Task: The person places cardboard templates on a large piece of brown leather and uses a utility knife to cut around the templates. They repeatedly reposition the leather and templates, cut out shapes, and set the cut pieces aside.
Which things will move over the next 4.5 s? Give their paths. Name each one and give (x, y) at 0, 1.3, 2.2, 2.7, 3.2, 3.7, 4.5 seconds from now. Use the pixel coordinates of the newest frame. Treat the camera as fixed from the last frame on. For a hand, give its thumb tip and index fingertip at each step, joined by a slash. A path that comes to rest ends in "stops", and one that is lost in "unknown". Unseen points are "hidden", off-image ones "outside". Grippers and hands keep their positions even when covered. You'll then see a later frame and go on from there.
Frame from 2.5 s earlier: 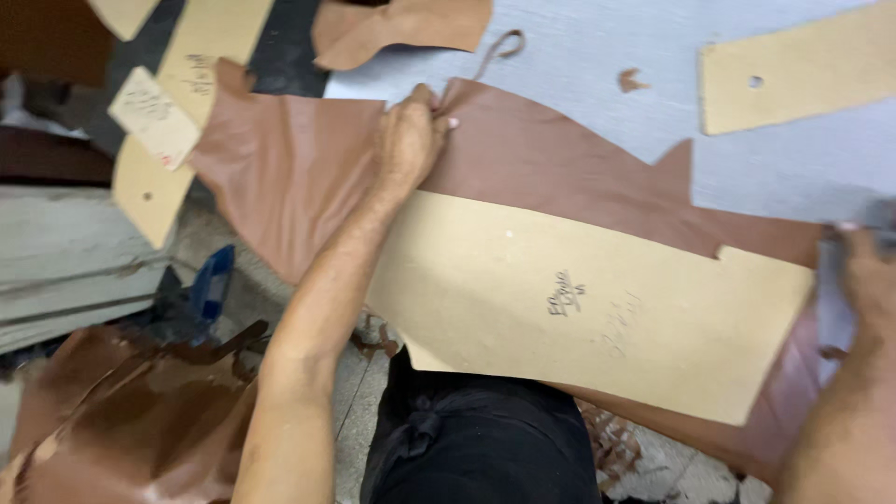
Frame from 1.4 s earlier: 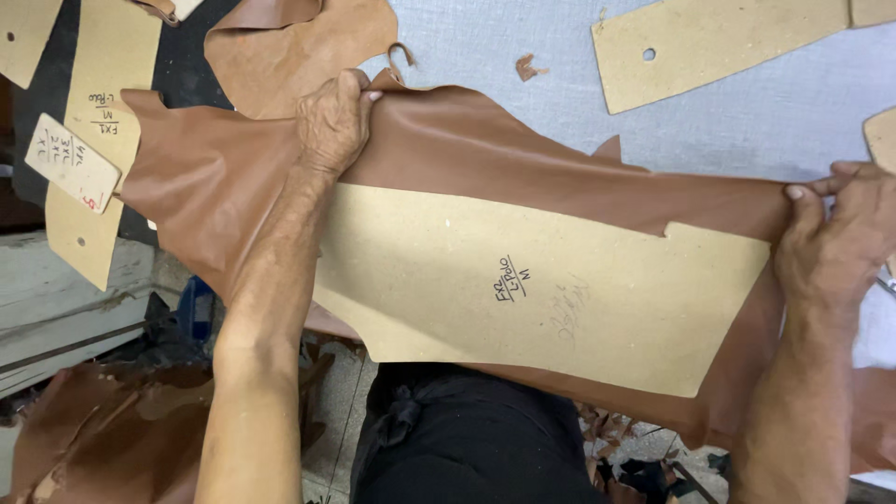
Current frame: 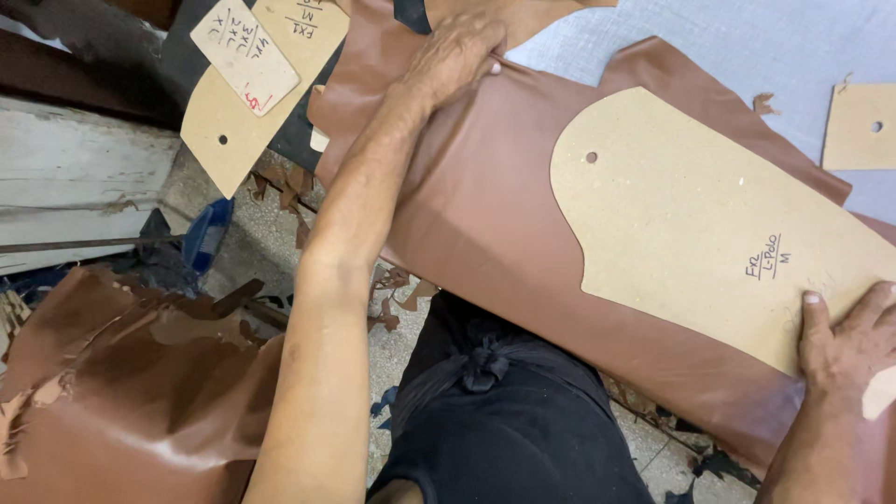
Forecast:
large brown leather piece: (539, 238) (610, 246) (593, 256) (633, 275) stops
large sleeve-shaped cardboard template: (756, 245) (659, 254) (567, 242) (538, 235) (681, 187) (688, 200) (660, 170)
left hand: (503, 69)/(497, 52) (511, 231)/(491, 153) (456, 223)/(436, 143) (458, 232)/(433, 154) (520, 198)/(489, 130) (516, 208)/(487, 137) (515, 114)/(472, 70)
right hand: (802, 300)/(887, 288) (818, 354)/(842, 347) (861, 263)/(868, 247) (891, 324)/outside (825, 302)/(858, 281) (786, 324)/(824, 311) (557, 340)/(588, 280)

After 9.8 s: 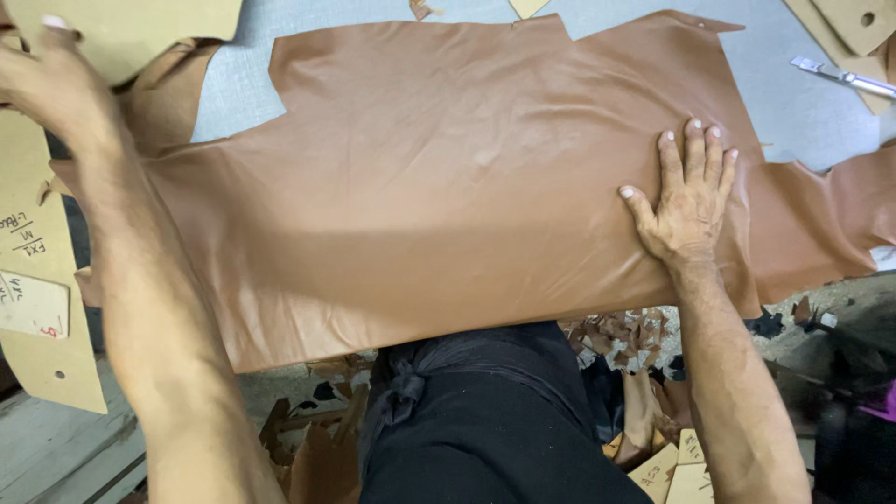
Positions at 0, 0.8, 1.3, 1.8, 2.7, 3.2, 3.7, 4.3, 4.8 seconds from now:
large brown leather piece: (462, 182) (483, 177) (481, 237) (417, 323) (494, 151) (507, 166) (495, 214) (467, 199) (485, 197)
large sleeve-shaped cardboard template: (133, 25) (132, 46) stops
left hand: (73, 23)/outside (278, 89)/(266, 91) (171, 278)/(167, 276) outside (224, 284)/(191, 294) (150, 300)/(154, 320) (139, 384)/(132, 398) (243, 203)/(211, 182) (280, 160)/(235, 127)
right hand: (622, 189)/(667, 136) (653, 179)/(679, 140) (781, 204)/(798, 203) (784, 227)/(800, 228) (776, 281)/(786, 278) (705, 247)/(713, 250) (628, 343)/(627, 343) (743, 207)/(760, 201) (719, 152)/(766, 122)

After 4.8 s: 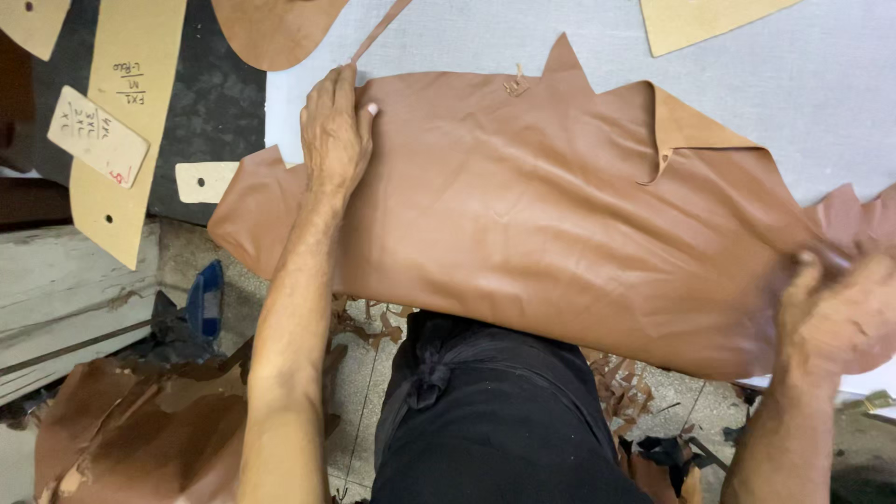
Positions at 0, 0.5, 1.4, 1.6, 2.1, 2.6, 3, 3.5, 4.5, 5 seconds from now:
large brown leather piece: (560, 217) (555, 219) (552, 193) (535, 197) (525, 198) (534, 206) (566, 207) (578, 212) stops
left hand: (381, 109)/(355, 63) (365, 80)/(352, 86) (372, 77)/(343, 80) (377, 94)/(349, 80) (349, 100)/(342, 83) unknown
right hand: (805, 261)/(870, 248) (755, 106)/(756, 108) (499, 271)/(488, 218) (511, 119)/(526, 45) (527, 94)/(549, 21) (361, 229)/(385, 163) (401, 222)/(423, 163) (733, 232)/(801, 195) (865, 333)/(876, 334) (894, 330)/outside

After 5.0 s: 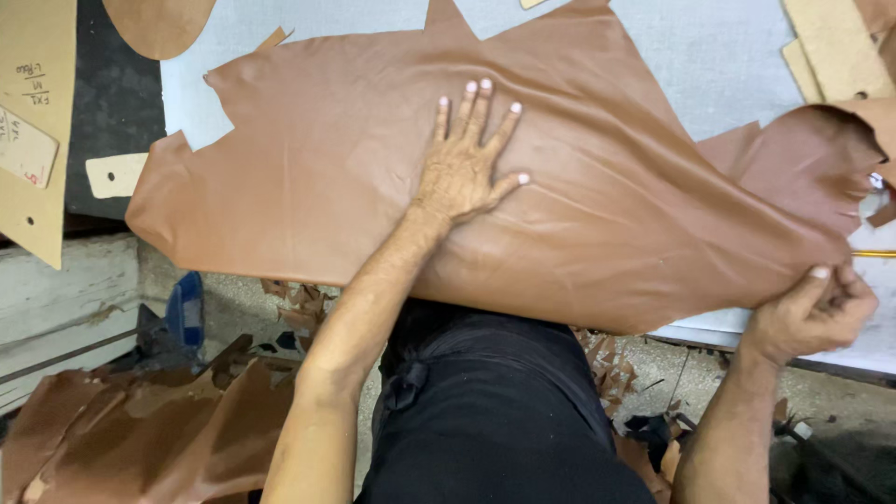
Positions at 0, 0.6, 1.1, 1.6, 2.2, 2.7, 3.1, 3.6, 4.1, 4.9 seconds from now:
large brown leather piece: (504, 182) (497, 183) (501, 190) (509, 194) (497, 178) (494, 198) (498, 197) (494, 185) (441, 167) (445, 180)
left hand: (533, 176)/(518, 100) (612, 135)/(606, 65) (594, 13)/outside (546, 91)/(545, 33) (574, 266)/(605, 200) (518, 58)/(499, 44) (519, 50)/(494, 43) (350, 98)/(335, 53) (267, 63)/(246, 59) outside
right hand: (822, 273)/(836, 272) (817, 275)/(829, 275) (796, 273)/(811, 278) (816, 266)/(836, 265) (633, 142)/(648, 116) (635, 37)/(645, 45) (640, 40)/(647, 51) (631, 32)/(644, 38) unknown

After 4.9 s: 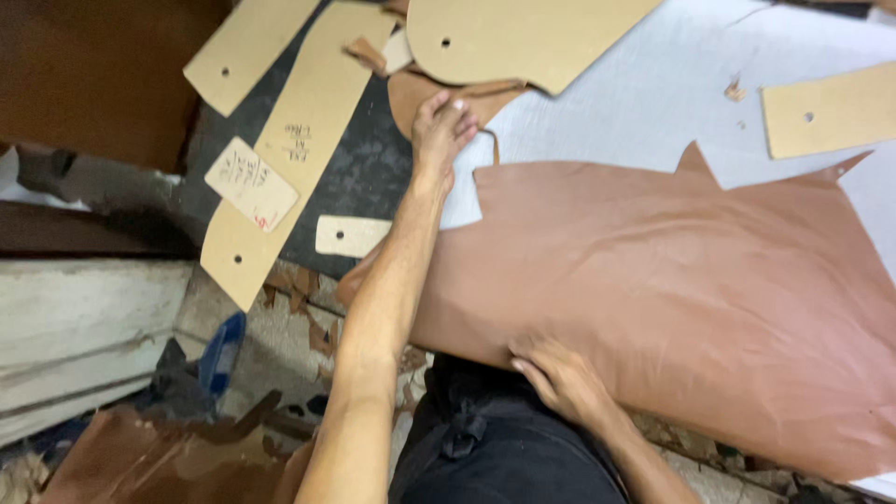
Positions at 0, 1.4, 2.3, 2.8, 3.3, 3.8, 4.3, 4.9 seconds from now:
large brown leather piece: (658, 301) (775, 338) (636, 311) (636, 311) (636, 311) (636, 311) (636, 311) (634, 320)
large sleeve-shaped cardboard template: (525, 31) (621, 260) (786, 395) (769, 368) (653, 283) (632, 279) (604, 288) (581, 273)
left hand: (462, 95)/(452, 85) (572, 366)/(558, 295) (635, 414)/(630, 396) (534, 257)/(524, 201) (443, 213)/(441, 195) (467, 318)/(458, 286) (461, 313)/(426, 267) (477, 303)/(430, 264)
right hand: (521, 365)/(518, 346) (782, 424)/(765, 404) (871, 417)/(844, 396) outside/(885, 392) (858, 353)/(855, 344) (839, 357)/(882, 341) (808, 388)/(823, 376) outside

